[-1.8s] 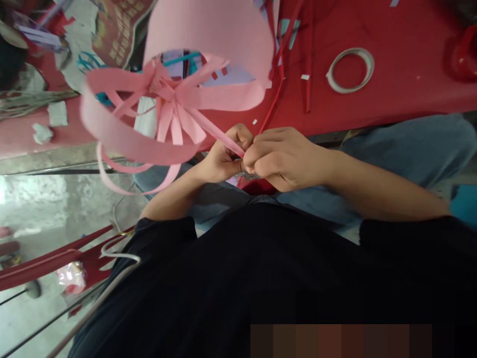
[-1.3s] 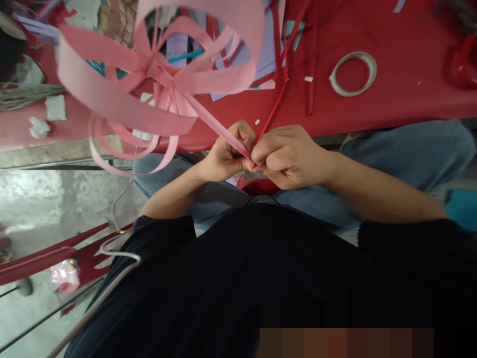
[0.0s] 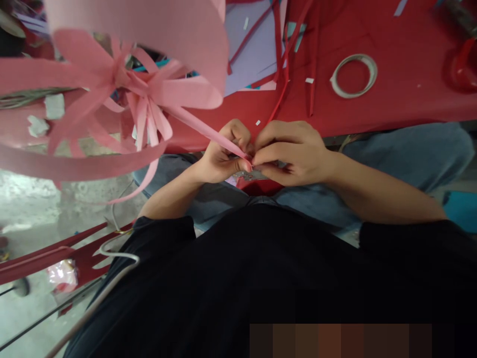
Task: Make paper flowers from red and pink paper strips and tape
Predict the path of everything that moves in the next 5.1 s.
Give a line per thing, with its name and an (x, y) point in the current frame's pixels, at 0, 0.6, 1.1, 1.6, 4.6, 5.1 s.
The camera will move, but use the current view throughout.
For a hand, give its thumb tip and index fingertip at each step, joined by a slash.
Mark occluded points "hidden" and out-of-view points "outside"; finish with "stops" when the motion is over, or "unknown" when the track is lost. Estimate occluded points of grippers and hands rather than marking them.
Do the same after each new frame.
pink paper flower: (142, 92) (119, 116) (115, 86) (131, 76) outside outside
left hand: (247, 172)/(247, 145) (249, 165)/(236, 148) (235, 147)/(224, 135) unknown
right hand: (254, 165)/(251, 165) (259, 184)/(271, 181) (267, 148)/(272, 145) (250, 148)/(260, 146) (244, 163)/(244, 164) (241, 173)/(241, 171)

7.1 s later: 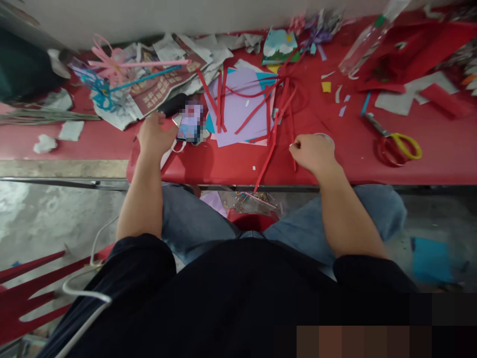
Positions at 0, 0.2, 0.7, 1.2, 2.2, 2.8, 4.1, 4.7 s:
red paper strip flower with stem: (287, 99) (287, 99) (290, 96) (311, 54) (294, 64) (285, 66) (281, 72) (242, 73)
left hand: (174, 128)/(163, 117) (161, 130)/(159, 121) (179, 135)/(180, 129) (185, 135)/(186, 130) (238, 166)/(241, 164) (202, 145)/(189, 125) (191, 140)/(183, 125) (188, 121)/(200, 123)
right hand: (295, 145)/(295, 149) (295, 143)/(293, 137) (293, 128)/(296, 131) (301, 123)/(304, 128) (295, 129)/(297, 135) (302, 127)/(307, 128) (314, 121)/(317, 123) (297, 131)/(300, 133)

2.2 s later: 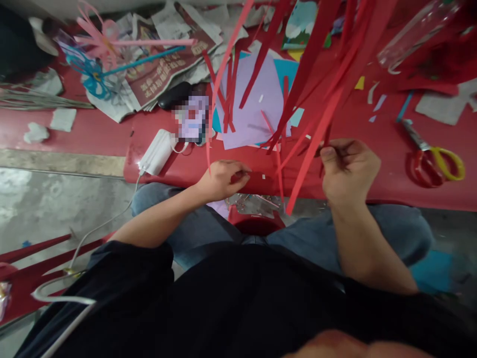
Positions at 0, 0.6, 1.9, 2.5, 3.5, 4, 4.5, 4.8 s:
red paper strip flower with stem: (332, 55) (318, 57) (311, 64) (260, 63) (247, 82) (232, 97) (231, 102) (227, 103)
left hand: (246, 176)/(249, 173) (207, 147)/(192, 122) (194, 140)/(185, 121) (191, 127)/(206, 127) (220, 155)/(214, 143) (229, 167)/(225, 152) unknown
right hand: (322, 143)/(323, 149) (332, 142)/(337, 141) (351, 138)/(352, 137) (327, 147)/(327, 147) (313, 152)/(319, 149) (303, 157)/(307, 155) stops

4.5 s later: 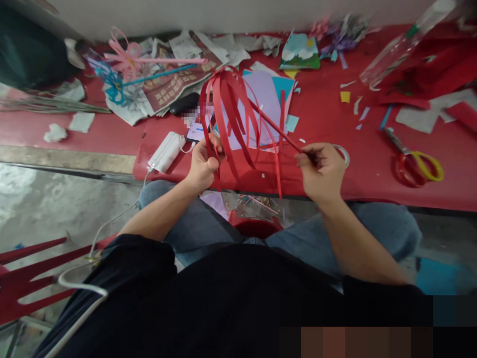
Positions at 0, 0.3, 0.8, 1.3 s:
red paper strip flower with stem: (235, 109) (232, 110) (230, 111) (223, 117)
right hand: (297, 155)/(302, 152) (298, 155)/(302, 152) (299, 156)/(302, 152) (290, 162)/(293, 159)

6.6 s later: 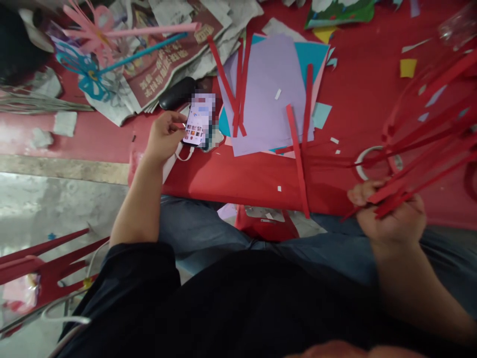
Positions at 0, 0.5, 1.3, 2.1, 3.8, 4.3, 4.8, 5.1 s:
red paper strip flower with stem: hidden (428, 150) (424, 137) (426, 131) (410, 110) (296, 48) (248, 52) (248, 57)
light blue paper scrap: (321, 115) (321, 115) (321, 115) (321, 115) (321, 115) (321, 115) (329, 115) (358, 114)
left hand: (187, 134)/(186, 120) (179, 129)/(180, 125) (186, 134)/(189, 134) (198, 146)/(184, 135) unknown

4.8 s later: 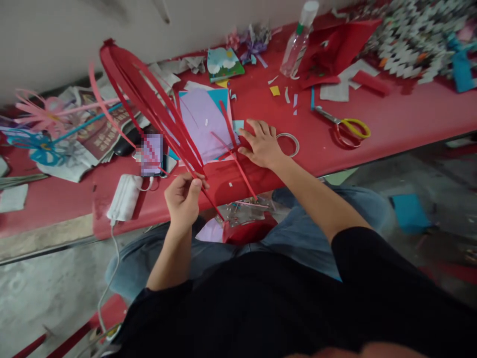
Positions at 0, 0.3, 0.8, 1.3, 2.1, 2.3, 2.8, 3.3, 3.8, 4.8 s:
red paper strip flower with stem: (153, 109) (154, 111) (177, 123) (190, 134) (192, 135) (192, 135) (194, 136) stops
long folded red paper strip: (241, 171) (241, 171) (241, 171) (241, 171) (255, 182) (259, 179) (260, 177) (262, 174) hidden hidden
light blue paper scrap: (238, 127) (251, 122) (264, 133) (246, 164) stops
left hand: (199, 178)/(202, 179) (198, 185)/(201, 185) (205, 186)/(208, 186) (209, 175)/(213, 176) (212, 177)/(214, 181) stops
right hand: (241, 148)/(241, 132) (246, 141)/(251, 128) (264, 151)/(266, 138) (266, 167)/(264, 155) (261, 181)/(258, 166) (265, 176)/(261, 159) (273, 175)/(271, 167) (267, 167)/(269, 159) (278, 177)/(275, 165) (289, 185)/(288, 183)

